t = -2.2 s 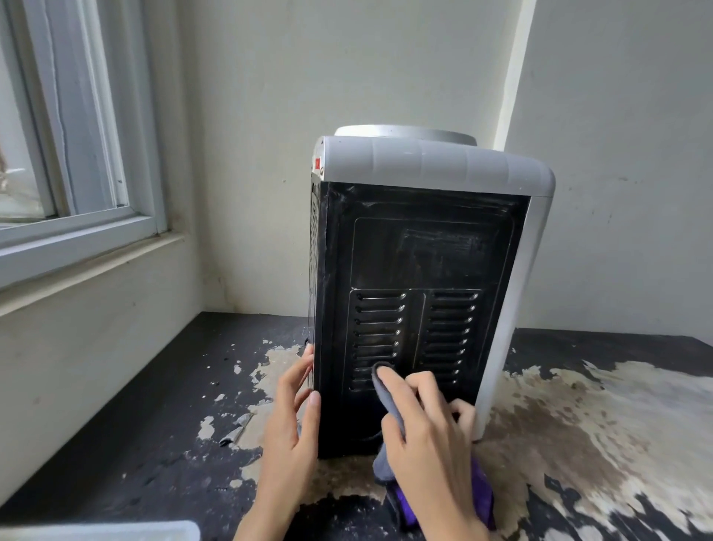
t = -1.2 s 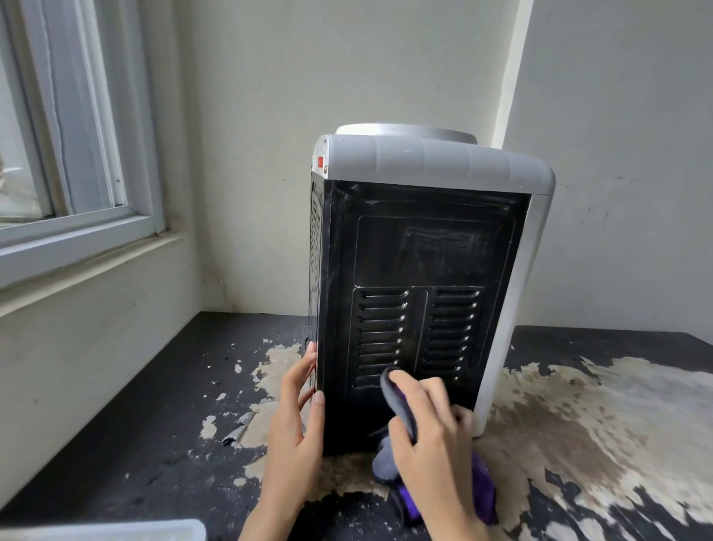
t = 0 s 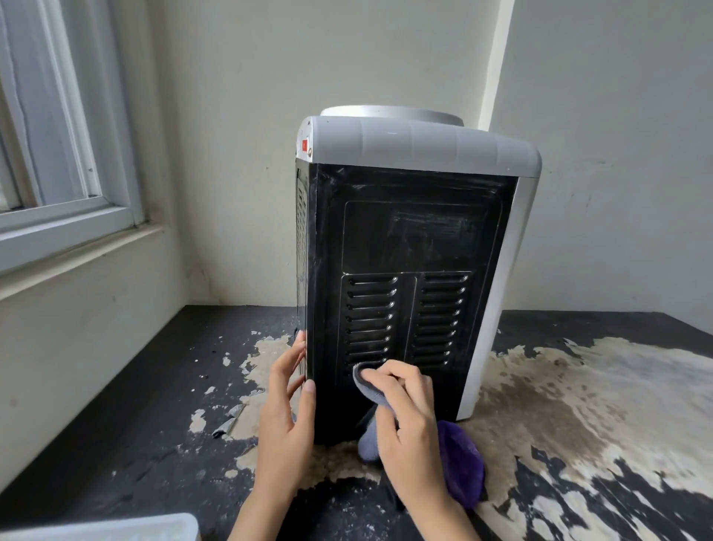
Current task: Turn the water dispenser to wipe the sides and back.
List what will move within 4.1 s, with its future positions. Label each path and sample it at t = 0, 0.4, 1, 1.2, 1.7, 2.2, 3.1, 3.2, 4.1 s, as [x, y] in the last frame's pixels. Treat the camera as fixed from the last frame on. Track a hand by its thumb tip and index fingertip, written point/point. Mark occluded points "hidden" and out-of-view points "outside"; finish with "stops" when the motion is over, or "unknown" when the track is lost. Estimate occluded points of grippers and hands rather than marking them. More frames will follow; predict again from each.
purple and gray cloth: [440, 452] [441, 450] [508, 439] [511, 447] [463, 426] [481, 190] [369, 400] [391, 422] [470, 416]
left hand: [312, 381]/[308, 343] [301, 379]/[307, 349] [305, 399]/[321, 374] [320, 391]/[302, 360] [357, 404]/[325, 350] [331, 311]/[309, 266] [274, 278]/[307, 256] [290, 284]/[312, 262] [353, 316]/[316, 264]
right hand: [385, 400]/[361, 370] [372, 450]/[367, 451] [533, 389]/[525, 374] [508, 470]/[499, 392] [476, 421]/[475, 428] [506, 199]/[543, 174] [360, 406]/[346, 412] [382, 425]/[365, 430] [477, 419]/[444, 423]

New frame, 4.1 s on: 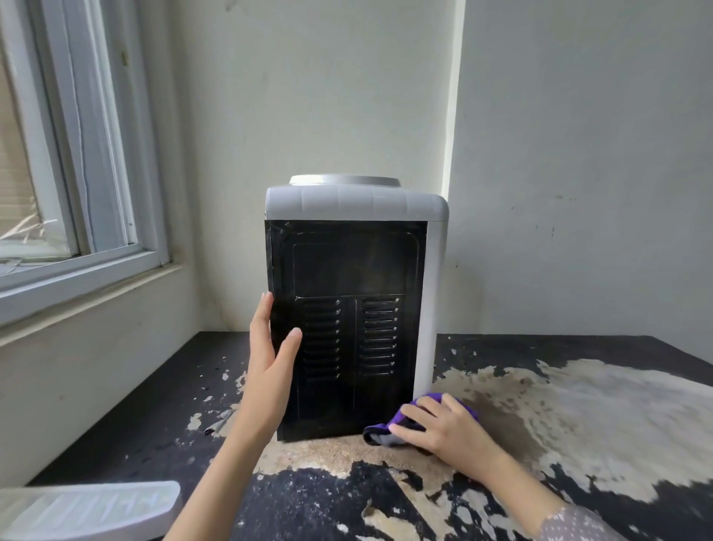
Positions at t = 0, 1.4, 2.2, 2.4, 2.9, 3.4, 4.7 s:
purple and gray cloth: [418, 421] [335, 414] [296, 396] [314, 421] [435, 423] [522, 448] [522, 438]
left hand: [295, 328]/[271, 290] [244, 346]/[264, 323] [237, 349]/[261, 327] [242, 350]/[264, 330] [310, 361]/[276, 328] [372, 374]/[312, 333] [399, 353]/[331, 307]
right hand: [424, 424]/[396, 427] [321, 425]/[305, 421] [301, 392]/[282, 386] [305, 428]/[295, 430] [457, 457]/[438, 446] [463, 395]/[465, 376] [446, 337]/[448, 326]

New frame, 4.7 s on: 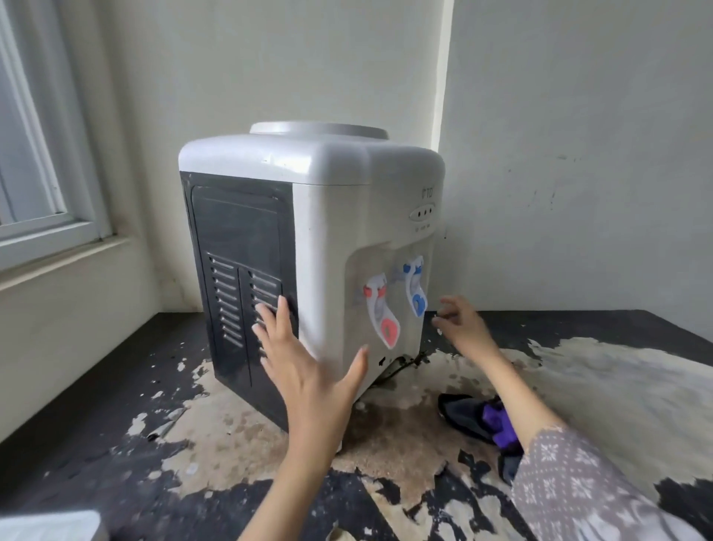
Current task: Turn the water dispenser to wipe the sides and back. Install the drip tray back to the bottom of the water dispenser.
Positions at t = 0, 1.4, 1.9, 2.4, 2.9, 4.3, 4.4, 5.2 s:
white and black water dispenser: [312, 279] [299, 291] [287, 288] [286, 301] stops
purple and gray cloth: [492, 426] [492, 426] [492, 426] [492, 426] [492, 426] [492, 426] [492, 426] [514, 441]
white plastic drip tray: [42, 529] [42, 529] [42, 529] [42, 529] [107, 510] [297, 476] [298, 483] outside
left hand: [373, 347]/[286, 293] [222, 378]/[190, 302] [214, 367]/[196, 295] [96, 512]/[110, 472] outside/[210, 482] [290, 478]/[273, 407] [293, 477]/[274, 404] [304, 451]/[229, 383]
right hand: [431, 319]/[434, 306] [403, 391]/[423, 394] [386, 404]/[413, 407] [398, 423]/[416, 374] [313, 501]/[308, 492] [381, 447]/[378, 437] [380, 446]/[376, 435] [522, 416]/[529, 416]

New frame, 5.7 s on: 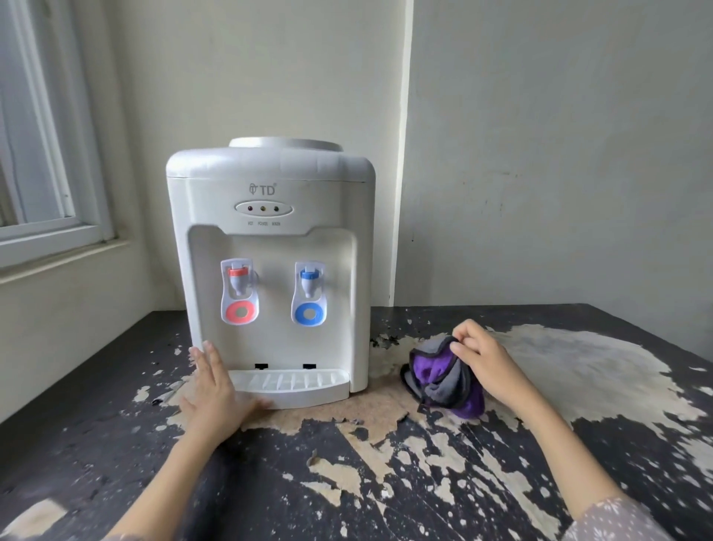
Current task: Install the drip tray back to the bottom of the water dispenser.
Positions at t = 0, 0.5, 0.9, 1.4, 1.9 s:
purple and gray cloth: [443, 377] [348, 389] [312, 432] [337, 396] [430, 240]
left hand: [272, 393]/[205, 342] [371, 337]/[353, 309] [314, 329]/[333, 341] [348, 296]/[353, 316] [386, 225]/[391, 212]
right hand: [449, 344]/[457, 348] [352, 293]/[353, 299] [322, 336]/[320, 340] [422, 383]/[419, 380] [478, 222]/[492, 208]

